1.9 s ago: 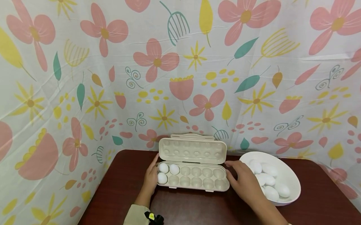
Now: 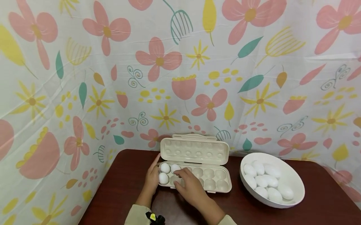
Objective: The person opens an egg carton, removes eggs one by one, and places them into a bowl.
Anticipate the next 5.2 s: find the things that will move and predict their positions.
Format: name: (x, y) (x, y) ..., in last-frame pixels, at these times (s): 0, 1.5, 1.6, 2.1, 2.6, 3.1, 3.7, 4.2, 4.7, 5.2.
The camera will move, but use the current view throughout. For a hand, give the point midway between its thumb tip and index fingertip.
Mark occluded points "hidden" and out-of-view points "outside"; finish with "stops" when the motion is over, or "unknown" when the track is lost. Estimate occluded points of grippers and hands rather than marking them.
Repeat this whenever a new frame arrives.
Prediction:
white egg: (164, 179) (163, 178) (163, 178) (163, 178) (164, 178) (164, 177) (166, 173) (167, 170) (174, 169) (183, 168)
right hand: (180, 178) (168, 177) (168, 177) (168, 177) (168, 177) (169, 175) (171, 171) (173, 169) (179, 168) (188, 168)

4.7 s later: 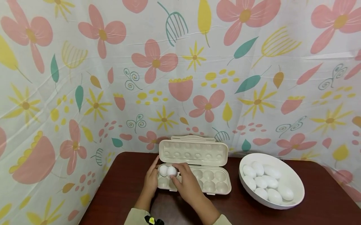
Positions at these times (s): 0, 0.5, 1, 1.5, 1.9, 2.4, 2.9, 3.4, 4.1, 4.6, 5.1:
white egg: (172, 171) (181, 170) (192, 169) (208, 169) (217, 169) (232, 167) (245, 170) (255, 174) (260, 180) stops
right hand: (177, 171) (186, 170) (198, 169) (214, 169) (224, 168) (239, 165) (252, 169) (262, 173) (266, 178) (265, 178) (263, 180)

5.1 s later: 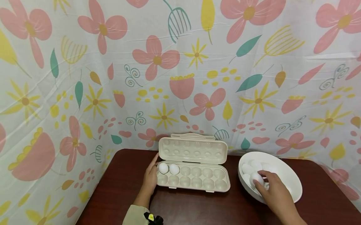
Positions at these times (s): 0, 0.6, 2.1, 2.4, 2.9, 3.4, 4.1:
right hand: (262, 178) (262, 178) (247, 171) (239, 172) (224, 172) (212, 172) (197, 170)

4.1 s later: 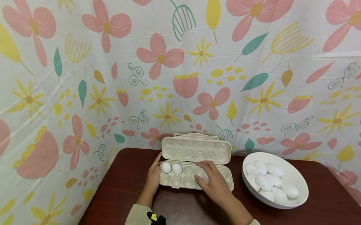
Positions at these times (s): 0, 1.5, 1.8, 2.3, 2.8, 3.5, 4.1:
right hand: (201, 170) (181, 167) (182, 168) (182, 168) (182, 168) (184, 167) (186, 168)

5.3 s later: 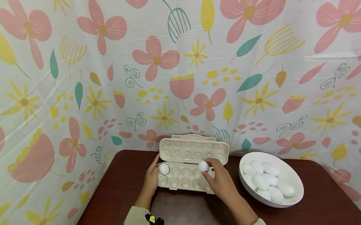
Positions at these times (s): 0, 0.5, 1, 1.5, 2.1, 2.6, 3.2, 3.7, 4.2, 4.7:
white egg: (204, 167) (218, 163) (232, 161) (244, 162) (257, 164) (264, 166) (264, 168) stops
right hand: (209, 167) (224, 163) (238, 161) (250, 161) (263, 164) (269, 167) (269, 168) (269, 168) stops

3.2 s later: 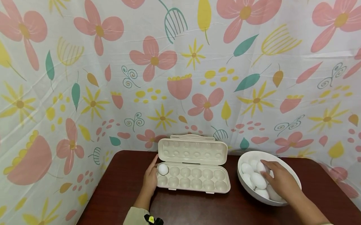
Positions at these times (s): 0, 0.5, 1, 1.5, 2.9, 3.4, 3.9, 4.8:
right hand: (267, 167) (267, 167) (265, 167) (264, 167) (258, 161) (246, 160) (234, 161) (208, 167)

